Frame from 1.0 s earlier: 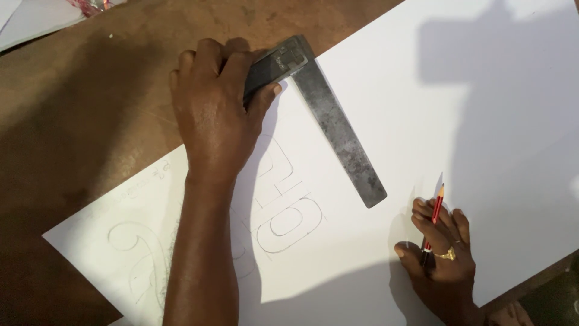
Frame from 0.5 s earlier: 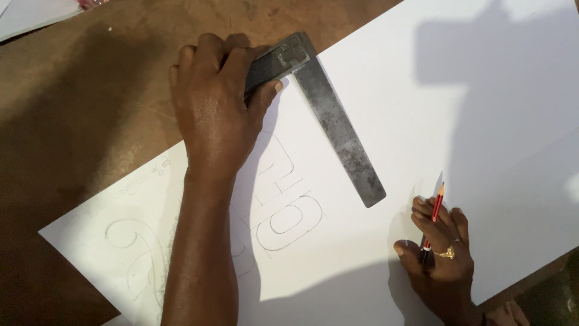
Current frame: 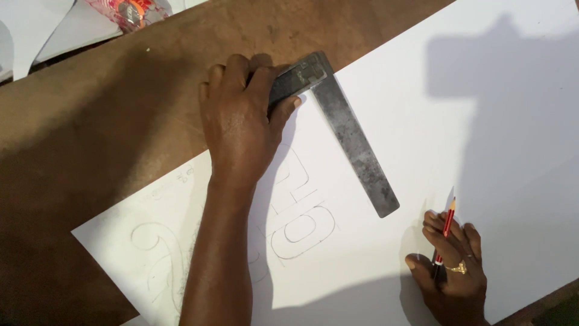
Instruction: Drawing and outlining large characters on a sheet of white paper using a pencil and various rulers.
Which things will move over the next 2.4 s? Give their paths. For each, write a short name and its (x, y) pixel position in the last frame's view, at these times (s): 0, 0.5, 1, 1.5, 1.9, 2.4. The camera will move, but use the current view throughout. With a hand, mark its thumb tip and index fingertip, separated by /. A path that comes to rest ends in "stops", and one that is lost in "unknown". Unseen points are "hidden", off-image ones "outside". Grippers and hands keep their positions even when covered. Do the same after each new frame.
red pencil with black end: (445, 235) (445, 239) (435, 252) (424, 249) (411, 231) (357, 131)
left hand: (300, 103)/(282, 73) (302, 104)/(279, 75) (297, 105)/(282, 76) (299, 101)/(279, 78) (302, 101)/(279, 65) (297, 91)/(279, 57)
right hand: (412, 256)/(427, 234) (413, 258)/(427, 234) (436, 262)/(422, 234) (424, 257)/(416, 231) (409, 236)/(404, 212) (350, 137)/(345, 109)

